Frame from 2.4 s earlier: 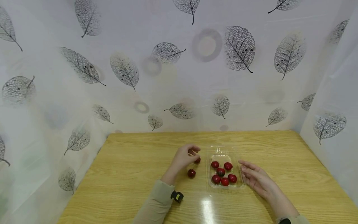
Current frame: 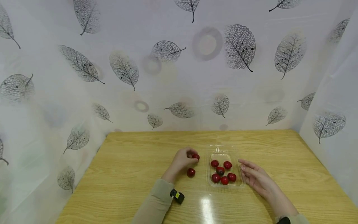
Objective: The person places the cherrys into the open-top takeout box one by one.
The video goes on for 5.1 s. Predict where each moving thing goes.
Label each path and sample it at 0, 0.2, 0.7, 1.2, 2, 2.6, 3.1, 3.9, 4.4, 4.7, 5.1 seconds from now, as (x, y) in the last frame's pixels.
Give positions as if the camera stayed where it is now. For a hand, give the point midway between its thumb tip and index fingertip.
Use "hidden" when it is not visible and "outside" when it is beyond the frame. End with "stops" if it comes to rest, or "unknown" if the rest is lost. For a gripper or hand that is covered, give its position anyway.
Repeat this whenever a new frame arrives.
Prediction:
dark red cherry: (196, 157) (196, 157) (197, 154) (203, 153) (219, 158) (225, 166) (227, 169) stops
left hand: (197, 159) (197, 158) (199, 154) (205, 153) (221, 159) (228, 168) (228, 170) (224, 164) (214, 157) (209, 156) (200, 158)

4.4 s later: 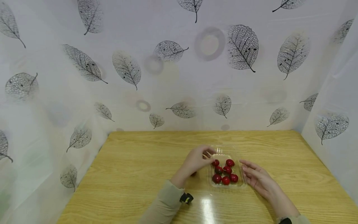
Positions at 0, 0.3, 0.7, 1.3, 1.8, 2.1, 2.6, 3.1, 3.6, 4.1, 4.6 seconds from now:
dark red cherry: (193, 174) (193, 174) (193, 174) (193, 174) (193, 174) (193, 172) (193, 172) (193, 172) (193, 171) (194, 169) (197, 164)
left hand: (215, 157) (210, 156) (202, 158) (195, 163) (193, 167) (193, 170) (194, 172) (194, 173) (194, 173) (195, 170) (198, 165)

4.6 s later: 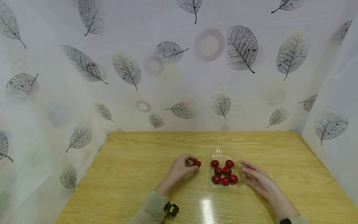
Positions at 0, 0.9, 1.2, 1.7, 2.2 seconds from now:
dark red cherry: (197, 164) (208, 157) (214, 158) (221, 162) (222, 165)
left hand: (198, 165) (209, 158) (215, 159) (222, 164) (223, 166)

